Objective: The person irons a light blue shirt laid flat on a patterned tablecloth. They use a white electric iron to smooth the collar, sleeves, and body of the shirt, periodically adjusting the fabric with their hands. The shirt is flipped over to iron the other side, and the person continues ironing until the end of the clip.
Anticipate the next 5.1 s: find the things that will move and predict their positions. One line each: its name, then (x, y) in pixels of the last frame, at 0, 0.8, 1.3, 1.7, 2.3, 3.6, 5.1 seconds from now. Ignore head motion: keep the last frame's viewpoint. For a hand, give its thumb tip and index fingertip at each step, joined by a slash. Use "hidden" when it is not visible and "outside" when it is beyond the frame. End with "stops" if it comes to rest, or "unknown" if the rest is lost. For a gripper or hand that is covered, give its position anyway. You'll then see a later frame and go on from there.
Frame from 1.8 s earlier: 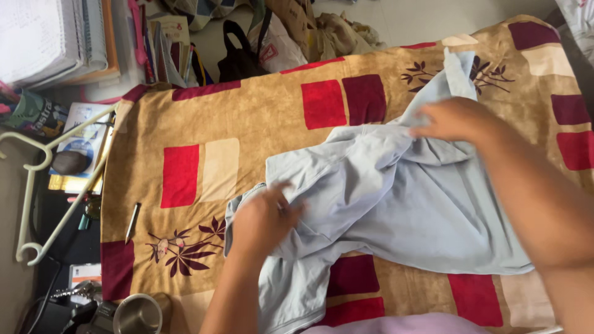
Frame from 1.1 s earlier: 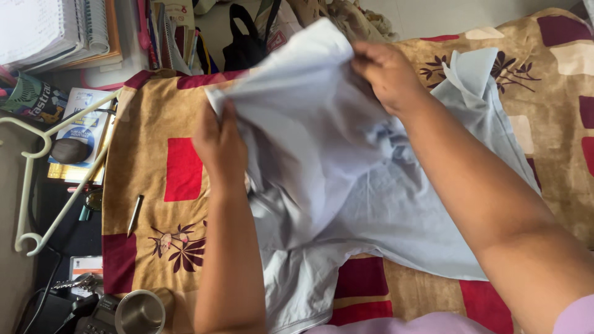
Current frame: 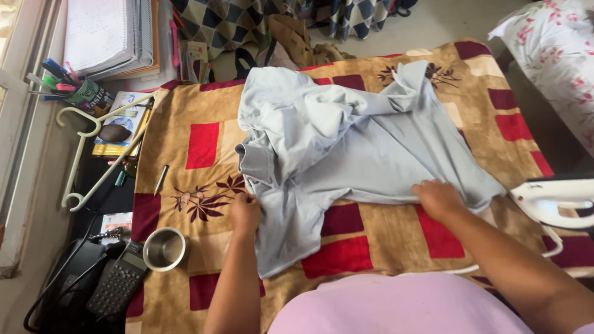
light blue polo shirt: (348, 153) (340, 183) (345, 205) (311, 188) (312, 154) (338, 156) (337, 173)
left hand: (254, 199)/(252, 198) (241, 211)/(210, 199) (260, 201)/(248, 197) (222, 212)/(210, 203) (257, 210)/(244, 192) (265, 74)/(260, 63) (317, 249)/(309, 240)
right hand: (424, 194)/(419, 194) (408, 205)/(407, 195) (282, 144)/(265, 143) (251, 118)/(248, 118) (250, 169)/(237, 152) (457, 64)/(466, 66) (494, 241)/(479, 235)

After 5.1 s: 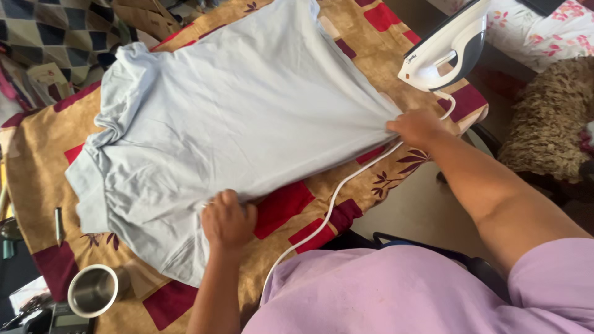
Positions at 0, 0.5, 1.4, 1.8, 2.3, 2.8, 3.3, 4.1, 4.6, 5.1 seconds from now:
light blue polo shirt: (237, 125) (242, 140) (240, 135) (247, 150) (258, 140) (258, 140) (243, 132) (238, 128) (230, 124) (233, 104)
left hand: (246, 206)/(235, 201) (260, 230)/(258, 214) (251, 218)/(250, 211) (213, 194)/(190, 183) (223, 202)/(198, 191) (227, 194)/(203, 181) (232, 187)/(207, 172) (226, 189)/(203, 175) (226, 187)/(201, 174) (219, 182)/(194, 169)
right hand: (401, 128)/(389, 129) (395, 128)/(399, 112) (370, 100)/(360, 101) (337, 51)/(335, 51) (309, 17)/(318, 15) (342, 9)/outside (153, 44)/(168, 44) (179, 31)/(174, 21) (141, 111)/(130, 89) (203, 167)/(184, 150)

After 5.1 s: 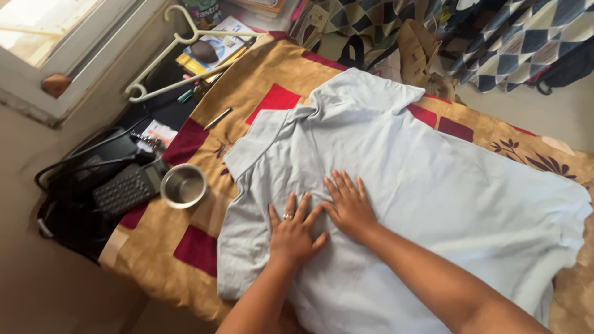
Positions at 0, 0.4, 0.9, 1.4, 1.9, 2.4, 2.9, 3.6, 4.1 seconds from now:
light blue polo shirt: (404, 199) (390, 210) (396, 215) (397, 219) (396, 225) (409, 237) (387, 225) (382, 218) (388, 215)
left hand: (326, 235)/(321, 203) (318, 233)/(314, 208) (253, 253)/(238, 246) (277, 264)/(255, 233) (210, 318)/(186, 281) (201, 279)/(192, 270) (232, 213)/(217, 216) (269, 141)/(252, 121) (277, 128)/(264, 116)
right hand: (324, 204)/(327, 178) (333, 262)/(330, 233) (284, 302)/(272, 275) (293, 261)/(295, 249) outside/(287, 292) (365, 302)/(361, 270) (442, 331)/(451, 303) (466, 327)/(487, 307) (547, 285)/(548, 279)

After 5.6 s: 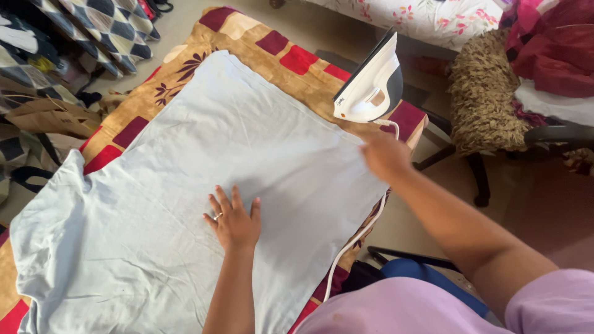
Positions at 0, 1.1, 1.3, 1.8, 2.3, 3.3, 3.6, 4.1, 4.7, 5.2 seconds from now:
light blue polo shirt: (200, 204) (245, 226) (245, 226) (245, 226) (183, 229) (179, 258) (183, 262) (186, 264) (185, 274) (190, 271)
white electric iron: (371, 83) (396, 80) (396, 68) (210, 220) outside outside outside outside outside outside
left hand: (257, 200)/(232, 185) (316, 254)/(279, 222) (299, 253)/(271, 234) (211, 316)/outside outside outside outside outside outside outside
right hand: (363, 150)/(368, 142) (405, 90)/(413, 78) (415, 84)/(424, 77) (216, 215)/(218, 188) outside/(185, 320) outside outside outside outside/(199, 330) outside/(210, 310)

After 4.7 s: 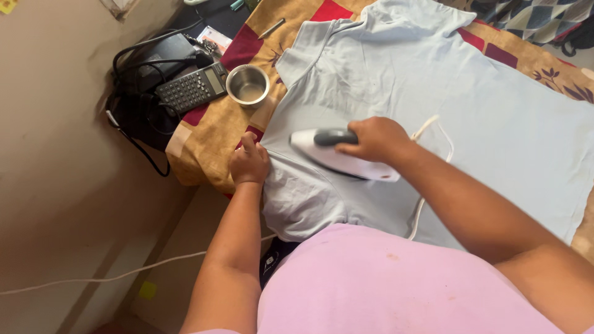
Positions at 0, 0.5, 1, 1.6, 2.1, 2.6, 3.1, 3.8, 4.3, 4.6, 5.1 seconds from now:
light blue polo shirt: (427, 121) (432, 125) (435, 126) (443, 131) (453, 145) (453, 145) (453, 145) (453, 145) (453, 145) (453, 145) (439, 118)
white electric iron: (342, 153) (357, 156) (372, 170) (384, 168) (471, 187) (478, 188) (461, 193) (435, 201) (422, 188) (397, 172) (382, 154)
left hand: (260, 144)/(251, 135) (266, 143)/(259, 136) (265, 144)/(261, 141) (273, 142)/(264, 130) (351, 144)/(338, 115) (347, 144)/(335, 115) (347, 145)/(335, 118) (353, 168)/(355, 147) (326, 155)/(317, 132) (305, 147)/(296, 125) (287, 142)/(277, 126)
right hand: (340, 153)/(358, 142) (351, 155)/(372, 148) (372, 171)/(388, 159) (381, 162)/(403, 161) (471, 176)/(492, 189) (484, 172)/(500, 187) outside (437, 208)/(456, 203) (418, 189)/(439, 186) (398, 171)/(419, 171) (378, 148)/(398, 146)

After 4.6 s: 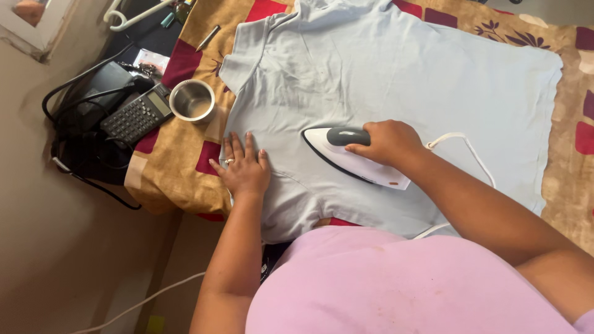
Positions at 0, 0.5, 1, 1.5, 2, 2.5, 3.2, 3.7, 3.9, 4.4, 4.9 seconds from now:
light blue polo shirt: (385, 111) (360, 96) (356, 101) (332, 102) (324, 103) (318, 115) (335, 119) (327, 134) (325, 138) (315, 133) (307, 111)
white electric iron: (353, 154) (334, 141) (306, 136) (284, 135) (267, 133) (262, 150) (297, 164) (329, 175) (328, 176) (328, 172) (340, 137)
left hand: (262, 152)/(247, 133) (242, 152)/(229, 139) (225, 153)/(222, 156) (218, 153)/(213, 155) (219, 156)/(216, 149) (217, 155)/(213, 151) (215, 153)/(214, 151) (216, 156)/(214, 150) (217, 152)/(216, 149) stops
right hand: (352, 153)/(373, 147) (328, 136)/(347, 128) (299, 133)/(318, 124) (275, 131)/(296, 118) (259, 129)/(280, 115) (255, 149)/(275, 135) (290, 163)/(313, 151) (358, 184)/(334, 142) (352, 178)/(325, 143) (350, 181)/(324, 138) (361, 146)/(355, 116)

